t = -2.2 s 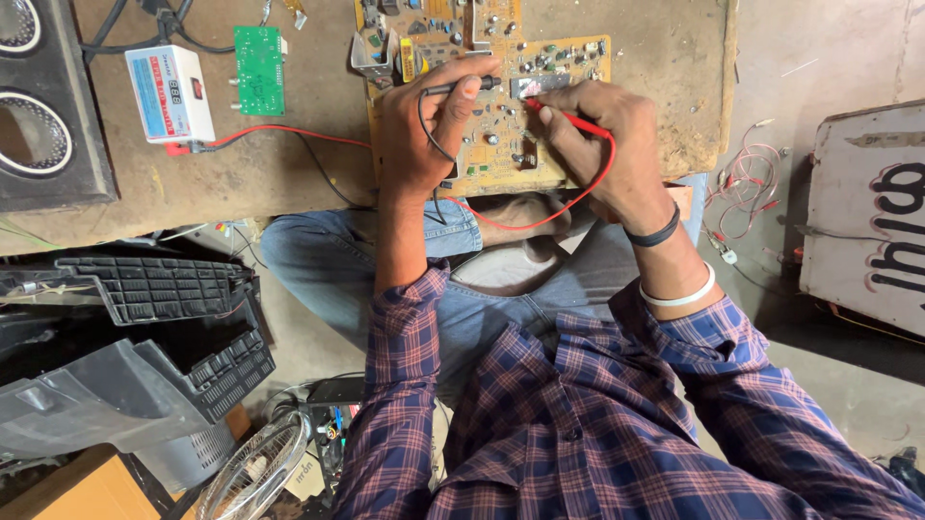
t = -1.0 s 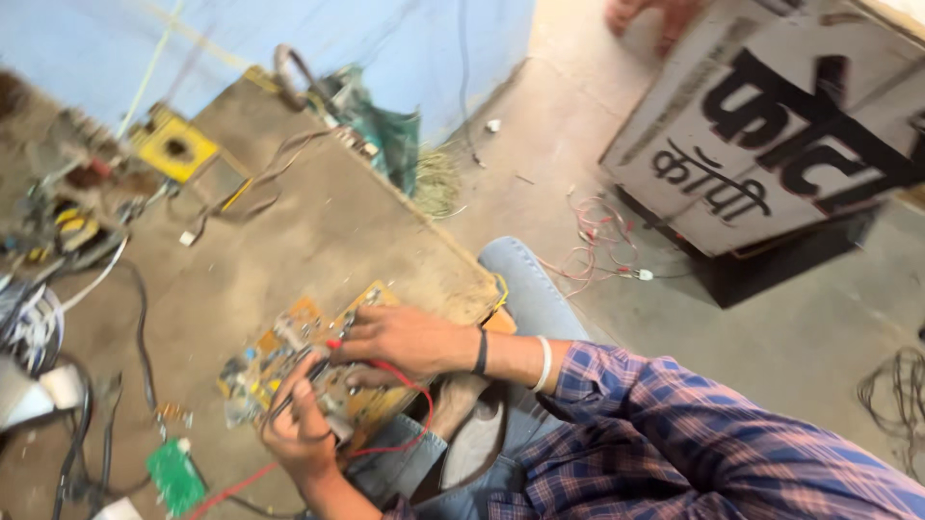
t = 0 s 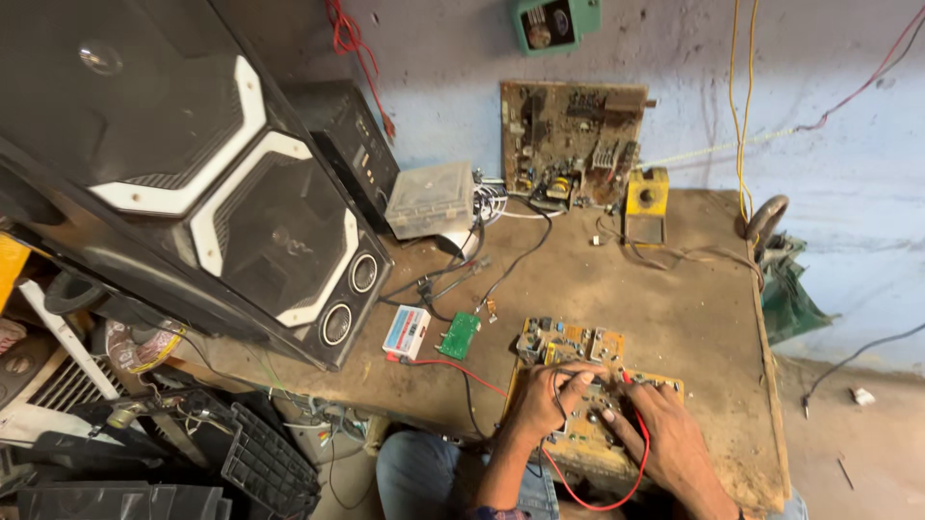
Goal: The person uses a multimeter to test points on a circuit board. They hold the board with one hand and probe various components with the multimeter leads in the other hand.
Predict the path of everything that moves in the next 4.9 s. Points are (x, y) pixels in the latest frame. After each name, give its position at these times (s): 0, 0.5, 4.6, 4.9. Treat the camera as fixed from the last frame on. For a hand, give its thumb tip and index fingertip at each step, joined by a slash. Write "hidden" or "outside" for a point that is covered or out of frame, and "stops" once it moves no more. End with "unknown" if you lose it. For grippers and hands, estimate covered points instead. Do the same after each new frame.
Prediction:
left hand: (593, 369)/(604, 365) (593, 371)/(603, 367) (538, 455)/(551, 430) (582, 416)/(594, 398)
right hand: (609, 415)/(622, 387) (608, 413)/(624, 383) (513, 425)/(525, 405) (537, 408)/(549, 388)

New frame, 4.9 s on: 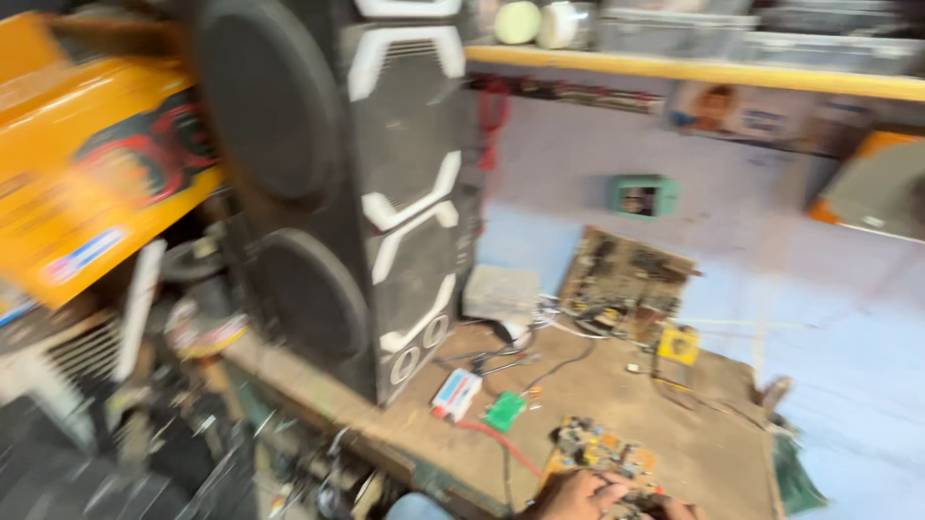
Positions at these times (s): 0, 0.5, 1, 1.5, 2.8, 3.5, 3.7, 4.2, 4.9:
red multimeter probe: hidden (673, 503) (682, 494) (675, 505) outside outside outside outside outside
black multimeter probe: hidden (630, 478) (661, 475) (650, 480) (629, 473) (638, 479) (637, 480) (641, 489) (641, 487)
left hand: (653, 476)/(656, 470) (678, 466)/(680, 467) (717, 461)/(711, 457) (695, 478)/(692, 463) (638, 474)/(637, 463) (649, 480)/(647, 474) (649, 484)/(649, 476) (647, 494)/(650, 482) (650, 492)/(651, 485)
right hand: (602, 470)/(613, 457) (616, 474)/(636, 447) (645, 468)/(646, 452) (643, 487)/(649, 462) outside/(668, 509) outside outside outside outside

